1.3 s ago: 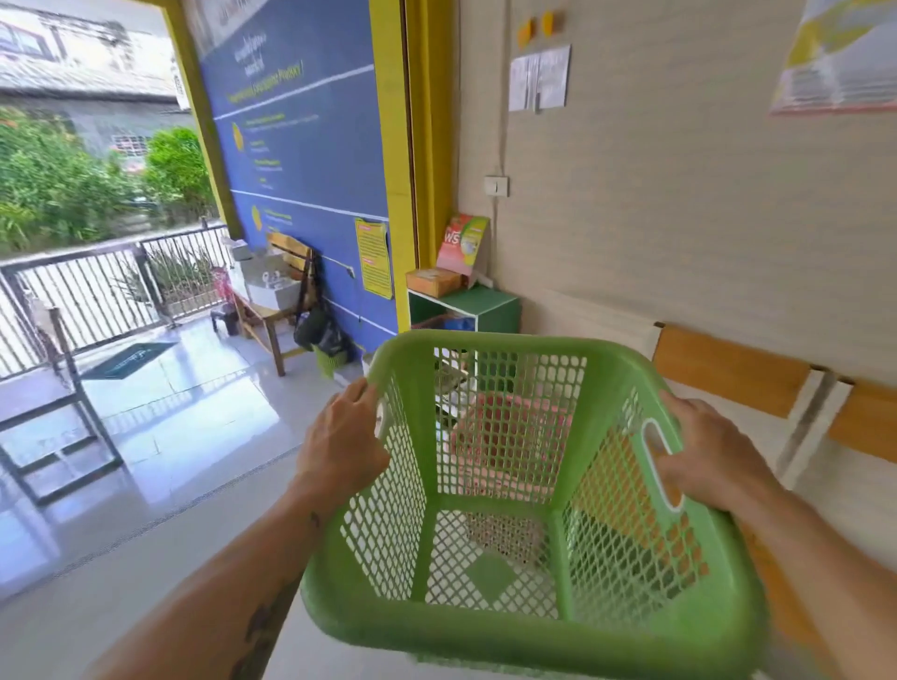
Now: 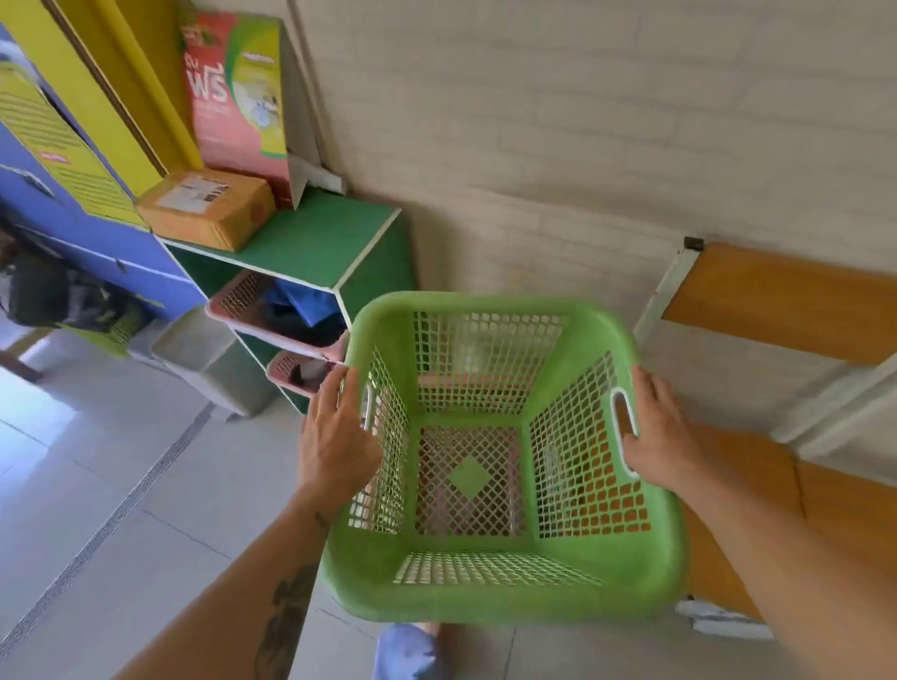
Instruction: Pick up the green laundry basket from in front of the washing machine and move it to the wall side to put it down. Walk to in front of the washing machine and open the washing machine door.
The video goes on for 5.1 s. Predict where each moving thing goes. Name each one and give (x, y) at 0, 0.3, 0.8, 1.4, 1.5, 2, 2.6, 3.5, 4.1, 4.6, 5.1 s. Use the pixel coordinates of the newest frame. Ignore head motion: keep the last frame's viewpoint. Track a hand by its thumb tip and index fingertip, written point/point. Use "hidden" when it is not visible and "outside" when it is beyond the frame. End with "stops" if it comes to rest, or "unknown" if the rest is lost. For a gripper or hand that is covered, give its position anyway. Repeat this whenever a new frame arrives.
green plastic laundry basket: (493, 460) (471, 459) (466, 455) (502, 486) (502, 486) hidden hidden hidden hidden hidden hidden
left hand: (355, 440)/(359, 368) (367, 454)/(376, 407) (394, 432)/(399, 424) (666, 399)/(690, 385) (816, 447)/(850, 433) unknown
right hand: (630, 443)/(633, 367) (571, 469)/(574, 407) (557, 445)/(568, 413) (889, 556)/outside outside unknown

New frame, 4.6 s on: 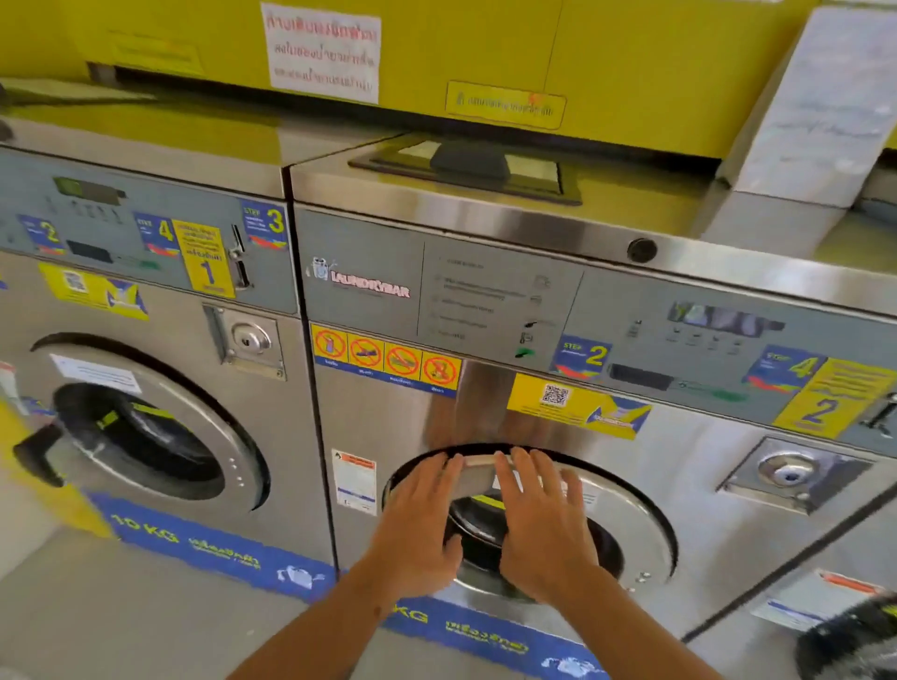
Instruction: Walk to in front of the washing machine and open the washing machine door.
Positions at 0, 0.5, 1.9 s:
round steel washing machine door: (530, 533) (531, 559) outside
left hand: (461, 534)/(456, 453) (455, 588)/(453, 494) outside
right hand: (513, 564)/(506, 473) (502, 581)/(502, 482) outside

